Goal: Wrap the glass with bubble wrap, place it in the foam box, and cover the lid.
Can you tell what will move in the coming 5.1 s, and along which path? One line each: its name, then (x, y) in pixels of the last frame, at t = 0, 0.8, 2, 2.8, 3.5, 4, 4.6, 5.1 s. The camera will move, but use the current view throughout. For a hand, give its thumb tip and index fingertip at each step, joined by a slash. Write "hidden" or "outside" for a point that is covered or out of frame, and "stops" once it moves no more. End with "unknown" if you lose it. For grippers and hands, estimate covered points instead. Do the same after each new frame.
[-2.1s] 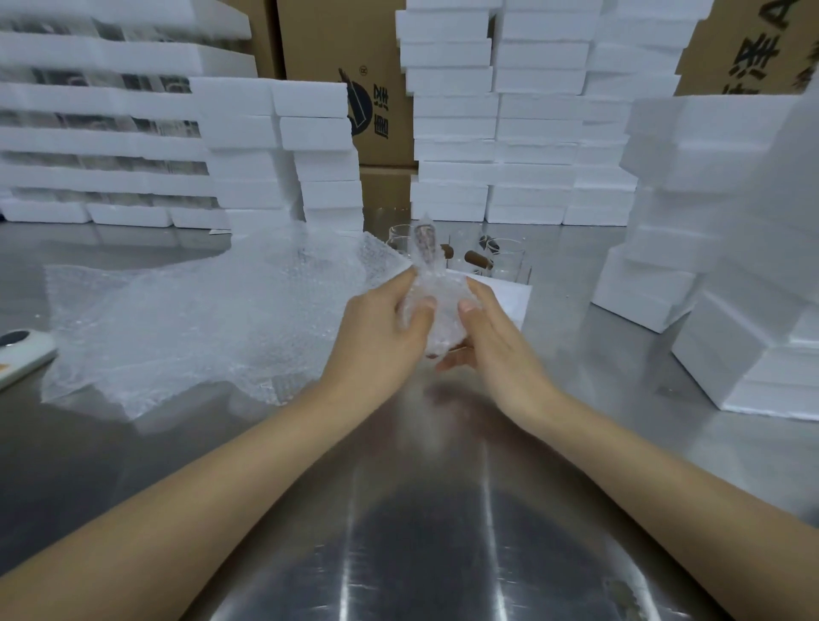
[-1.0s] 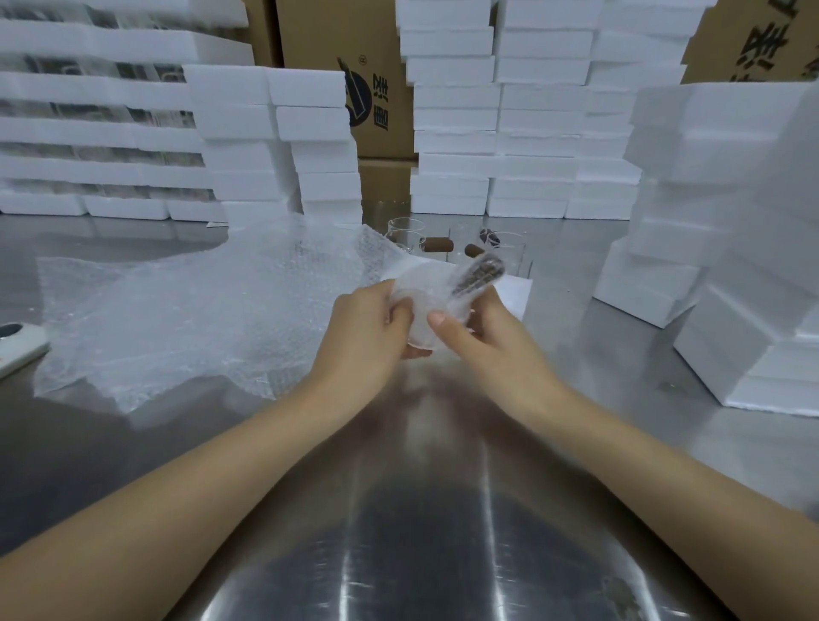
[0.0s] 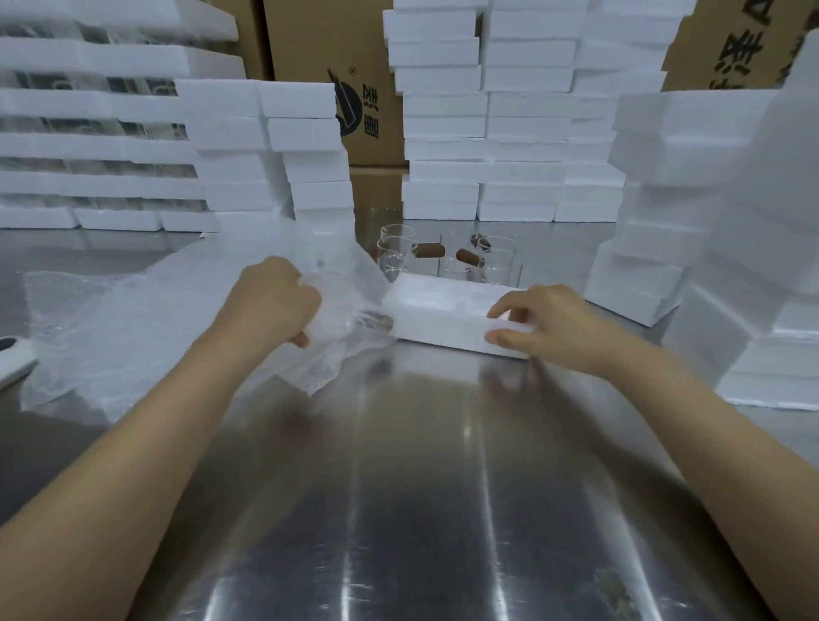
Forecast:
bubble-wrapped glass with wooden handle: (335, 311) (435, 301) (444, 293) (467, 291) (438, 288) (438, 288) hidden hidden
white foam box base: (454, 315) (465, 341) (467, 330) (486, 328) (464, 326) stops
white foam box lid: (688, 113) (688, 113) (688, 113) (688, 113) (752, 112) (551, 26) (475, 269) (465, 279)
left hand: (289, 297)/(301, 306) (409, 292)/(406, 295) (331, 285)/(337, 280) (479, 281)/(461, 246) (428, 333)/(392, 289) (410, 332)/(358, 323) (418, 296)/(401, 238) (398, 294)/(398, 256)
right hand: (486, 335)/(490, 324) (506, 362)/(507, 353) (507, 347)/(509, 338) (494, 332)/(502, 335) (642, 105)/(658, 52) (588, 72)/(593, 37) (539, 249)/(526, 239) (523, 266)/(518, 241)

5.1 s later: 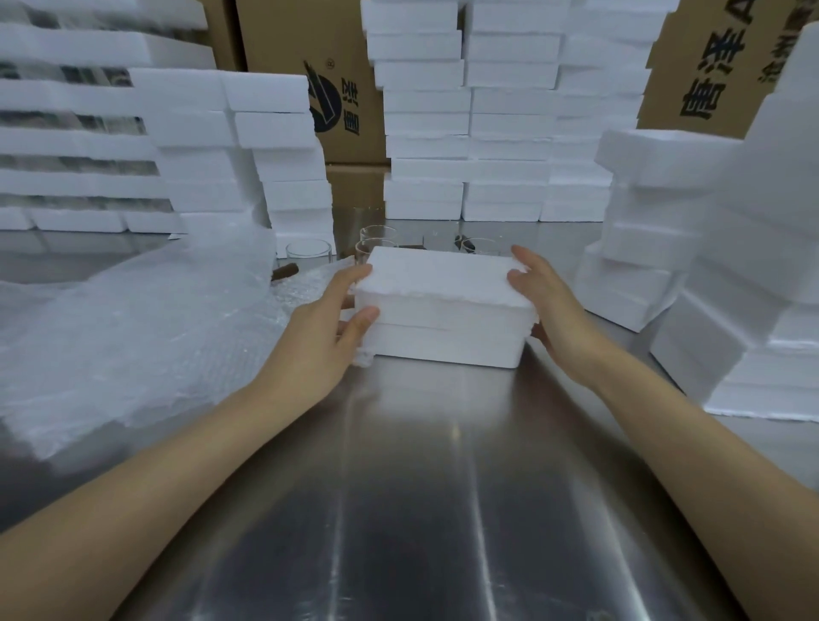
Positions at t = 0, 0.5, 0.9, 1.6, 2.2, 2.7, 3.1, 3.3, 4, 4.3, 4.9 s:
white foam box base: (443, 343) (445, 343) (449, 335) (424, 359) (405, 180) (374, 216) stops
white foam box lid: (447, 287) (445, 283) (458, 274) (426, 293) (403, 145) (374, 189) stops
white foam box half: (665, 159) (665, 159) (665, 159) (665, 159) (665, 159) (665, 159) (665, 159) (665, 159) (661, 151) (579, 21) (457, 361)
bubble wrap sheet: (305, 297) (305, 297) (305, 297) (305, 297) (317, 326) (311, 317) (311, 326) (318, 342) (326, 349) (322, 347) (192, 368)
left hand: (375, 303)/(375, 262) (374, 302)/(367, 252) (366, 259)/(401, 245) (355, 277)/(385, 281) (383, 317)/(389, 322) (386, 327)/(391, 331) (379, 327)/(384, 325) (379, 332)/(381, 326) (371, 335)/(382, 332) (375, 328)/(374, 334) (264, 334)/(279, 319)
right hand: (508, 271)/(502, 245) (518, 267)/(508, 235) (529, 258)/(510, 235) (502, 262)/(468, 275) (471, 143)/(471, 160) (433, 195)/(439, 208) (425, 184)/(425, 174) (422, 240)/(402, 227) (639, 188)/(630, 122) (606, 124)/(594, 51) (517, 324)/(481, 322)

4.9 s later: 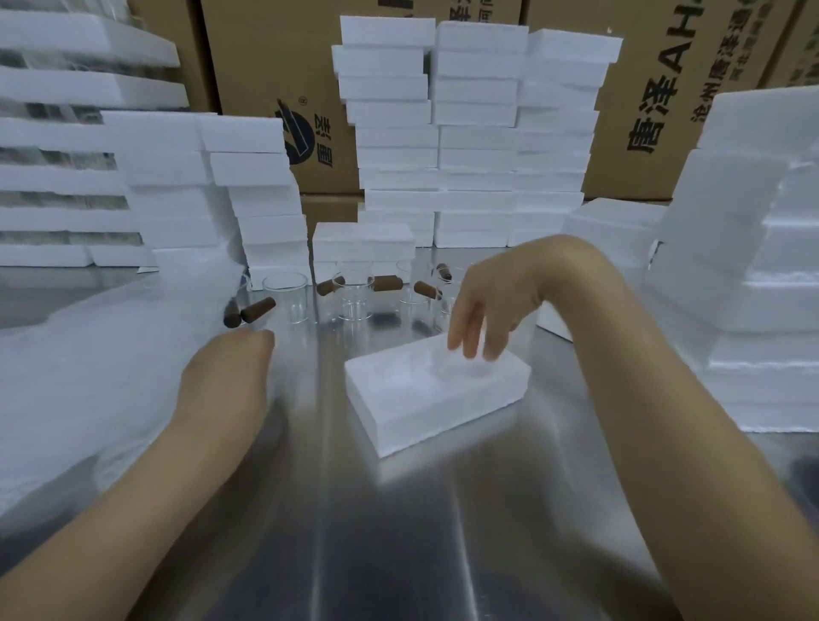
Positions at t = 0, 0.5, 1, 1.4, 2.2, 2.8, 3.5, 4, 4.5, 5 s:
white foam box half: (435, 391) (449, 380) (462, 377) (434, 409) (427, 410) (409, 373) (390, 396) stops
white foam box half: (617, 227) (612, 225) (617, 233) (428, 227) (399, 332) (353, 329) stops
glass cup with wooden handle: (444, 307) (444, 307) (444, 307) (444, 307) (444, 307) (421, 251) (401, 310) (422, 297) (438, 291) (449, 289)
bubble wrap sheet: hidden hidden hidden hidden hidden hidden (187, 379) (271, 299) (350, 322) (347, 337)
bubble wrap sheet: (173, 416) (283, 352) (283, 352) (283, 352) (283, 352) (283, 352) (283, 352) (268, 396) (256, 430) (230, 379)
left hand: (243, 372)/(258, 356) (330, 375)/(358, 379) (410, 433)/(424, 382) (387, 424)/(361, 413) (375, 436)/(354, 401) (379, 392)/(359, 339) (332, 320)/(334, 294) (228, 265)/(234, 278) (288, 374)/(340, 325) (205, 339)/(242, 353)
right hand: (490, 354)/(456, 353) (586, 242)/(572, 203) (560, 244)/(557, 214) (504, 158)/(497, 181) (468, 329)/(460, 319) (407, 288)/(425, 287) (378, 350)/(419, 292) (401, 327)/(439, 278) (418, 308)/(459, 275) (429, 302)/(473, 273)

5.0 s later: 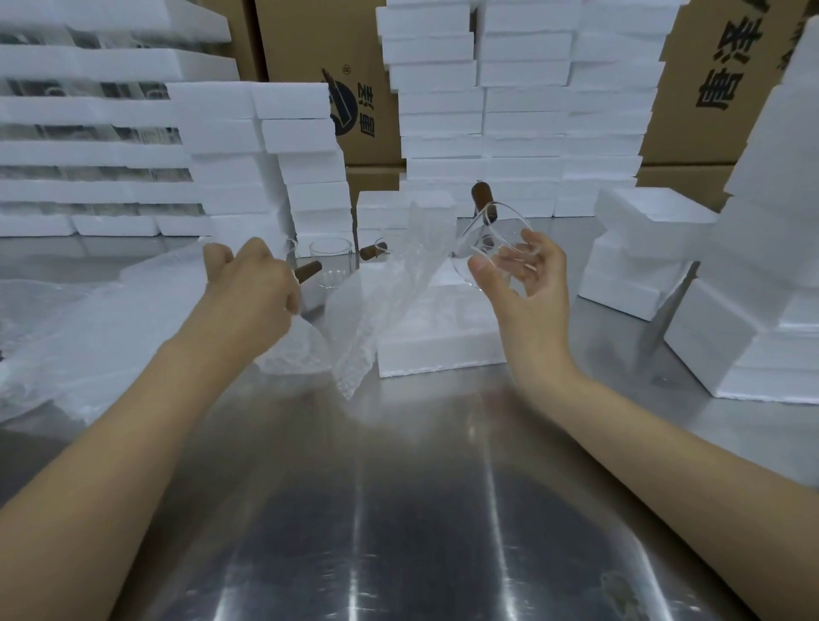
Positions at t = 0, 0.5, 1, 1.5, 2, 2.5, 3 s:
glass cup with wooden handle: (493, 246) (500, 245) (501, 247) (503, 245) (482, 248) (456, 294) (421, 328)
bubble wrap sheet: (390, 292) (412, 299) (421, 302) (360, 271) (280, 250) (362, 282) (412, 245)
bubble wrap sheet: (284, 327) (292, 293) stops
left hand: (261, 293)/(293, 308) (357, 373)/(377, 346) (407, 383)/(394, 359) (351, 255)/(348, 264) (241, 175)/(247, 169) (374, 282)/(378, 265) (387, 262)/(393, 238)
right hand: (472, 257)/(518, 229) (477, 252)/(521, 230) (483, 251)/(521, 236) (486, 249)/(525, 234) (480, 251)/(506, 213) (463, 292)/(469, 224) (404, 336)/(412, 278)

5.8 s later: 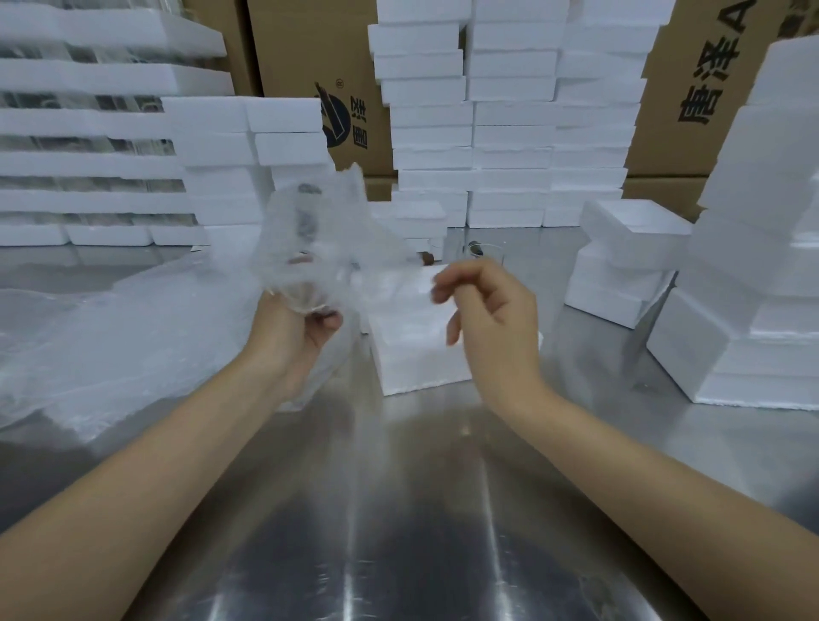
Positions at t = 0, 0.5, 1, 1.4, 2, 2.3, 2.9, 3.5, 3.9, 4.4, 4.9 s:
glass cup with wooden handle: (307, 266) (343, 287) (382, 309) (437, 300) (411, 297) (434, 310) (424, 311) (416, 334) (417, 350) (414, 347) (402, 330)
bubble wrap sheet: (335, 250) (363, 274) (392, 300) (452, 290) (421, 287) (443, 300) (434, 301) (416, 319) (419, 337) (414, 332) (402, 322)

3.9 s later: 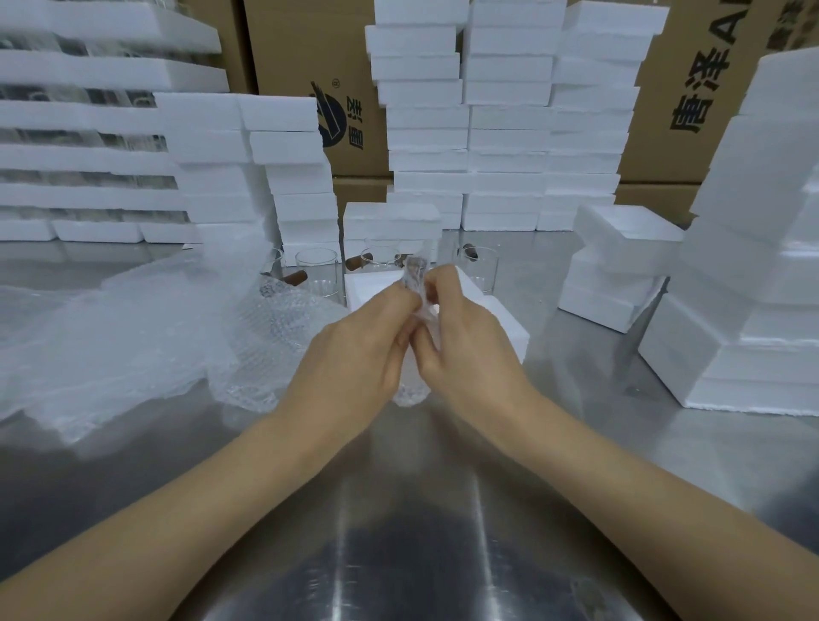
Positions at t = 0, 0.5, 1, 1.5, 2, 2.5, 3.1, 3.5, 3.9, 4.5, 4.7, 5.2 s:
glass cup with wooden handle: (412, 352) (409, 350) (396, 332) (399, 328) (407, 315) (401, 336) (406, 342) (410, 305) (369, 302) (356, 275) (378, 293) (412, 302)
bubble wrap sheet: (413, 339) (409, 334) (396, 325) (399, 318) (410, 309) (404, 321) (413, 317) (415, 299) (378, 300) (368, 281) (382, 302) (412, 297)
left hand: (419, 317)/(419, 310) (402, 314)/(415, 322) (390, 291)/(390, 256) (394, 286)/(420, 280) (405, 296)/(384, 240) (374, 309)/(388, 288) (382, 323)/(402, 307) (397, 294)/(371, 232) (346, 283)/(366, 255) (336, 278)/(359, 259) (347, 285)/(362, 260) (396, 301)/(362, 250)
right hand: (411, 320)/(418, 297) (412, 322)/(404, 330) (409, 300)/(379, 296) (403, 300)/(421, 237) (422, 276)/(386, 290) (399, 302)/(410, 328) (411, 311)/(407, 316) (423, 300)/(403, 284) (366, 332)/(380, 294) (434, 290)/(423, 262) (392, 289)/(386, 252) (438, 289)/(411, 255)

